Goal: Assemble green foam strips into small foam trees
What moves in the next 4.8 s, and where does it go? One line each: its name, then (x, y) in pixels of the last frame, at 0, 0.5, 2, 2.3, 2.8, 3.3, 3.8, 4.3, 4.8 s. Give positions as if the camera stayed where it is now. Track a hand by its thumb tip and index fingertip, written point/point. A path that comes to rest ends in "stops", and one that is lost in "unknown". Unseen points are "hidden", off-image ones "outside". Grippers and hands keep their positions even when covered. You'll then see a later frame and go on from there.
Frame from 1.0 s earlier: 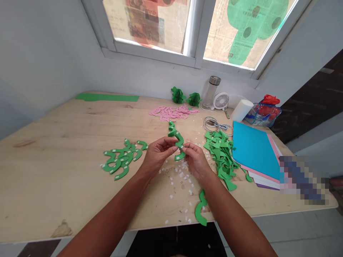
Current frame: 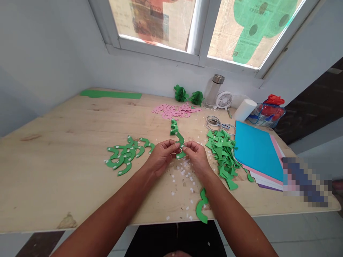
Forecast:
green foam wavy chain: (181, 145) (180, 143) (183, 139) (183, 139) (184, 138) (184, 139) (180, 143) (178, 146) (177, 147)
left hand: (182, 144)/(179, 148) (179, 142)/(176, 144) (182, 147)/(183, 144) (187, 152)/(187, 145) (186, 151)/(186, 146) (180, 145)/(180, 146) (179, 149)/(185, 145) (178, 147)/(178, 149) (180, 149)/(181, 148)
right hand: (182, 147)/(183, 149) (181, 148)/(182, 150) (188, 144)/(188, 146) (189, 144)/(190, 145) (187, 144)/(187, 145) (186, 144)/(188, 149) (182, 152)/(184, 156) (184, 150)/(184, 152) (183, 151)/(183, 153)

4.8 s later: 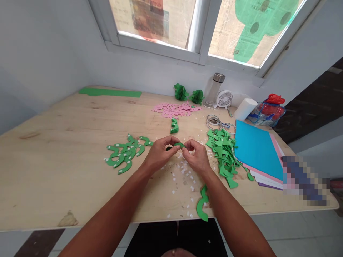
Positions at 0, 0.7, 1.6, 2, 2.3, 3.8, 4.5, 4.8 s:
right hand: (183, 150)/(184, 151) (184, 149)/(183, 149) (185, 147)/(184, 143) (185, 146)/(185, 143) (184, 147)/(185, 142) (185, 146)/(184, 144) (187, 146)/(187, 148) (188, 146)/(188, 149)

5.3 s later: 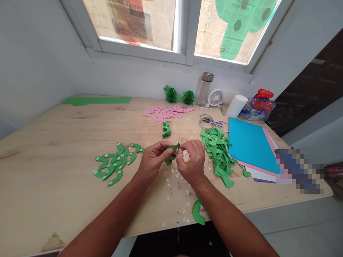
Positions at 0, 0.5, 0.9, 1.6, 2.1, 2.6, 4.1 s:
left hand: (175, 151)/(174, 149) (175, 151)/(174, 149) (174, 150)/(173, 148) (174, 150)/(174, 148) (175, 150)/(173, 148) (171, 145)/(169, 145) (174, 148)/(172, 145)
right hand: (181, 150)/(180, 154) (180, 149)/(180, 153) (179, 149)/(179, 152) (179, 149)/(178, 153) (181, 149)/(178, 154) (182, 147)/(181, 151) (174, 149)/(176, 146)

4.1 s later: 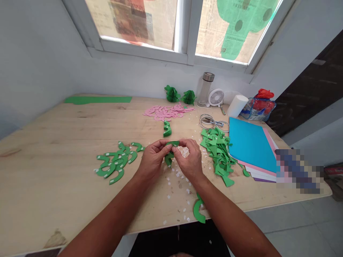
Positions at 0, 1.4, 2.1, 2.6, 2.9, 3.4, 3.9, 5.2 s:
green foam wavy chain: (170, 152) (170, 154) (166, 155) (166, 159) (174, 146) (173, 150) (170, 149) (172, 155)
left hand: (175, 147)/(173, 144) (175, 148)/(172, 146) (170, 145)/(166, 145) (173, 146)/(173, 145) (177, 152)/(176, 149) (172, 151)/(172, 151) (166, 144)/(167, 137) (170, 145)/(170, 147)
right hand: (174, 148)/(177, 145) (174, 149)/(175, 150) (180, 145)/(181, 151) (175, 147)/(175, 151) (185, 140)/(184, 144) (176, 147)/(174, 147) (173, 148)/(173, 149) (172, 149)/(174, 152)

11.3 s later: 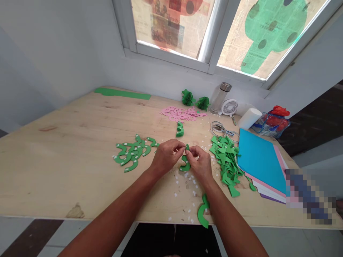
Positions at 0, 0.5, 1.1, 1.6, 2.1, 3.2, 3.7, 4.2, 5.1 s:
green foam wavy chain: (185, 158) (186, 159) (187, 159) (188, 158) (189, 158) (188, 170) (188, 168) (189, 160) (185, 160)
green foam S-shaped strip: (154, 143) (154, 143) (154, 143) (154, 143) (159, 147) (183, 163) (183, 160) (187, 143) (186, 138)
left hand: (183, 149)/(185, 150) (181, 146)/(182, 149) (179, 144)/(183, 144) (170, 137)/(172, 138) (154, 146)/(158, 145) (173, 156)/(181, 152) (177, 154)/(186, 144) (183, 141)/(181, 139) (187, 140)/(183, 142)

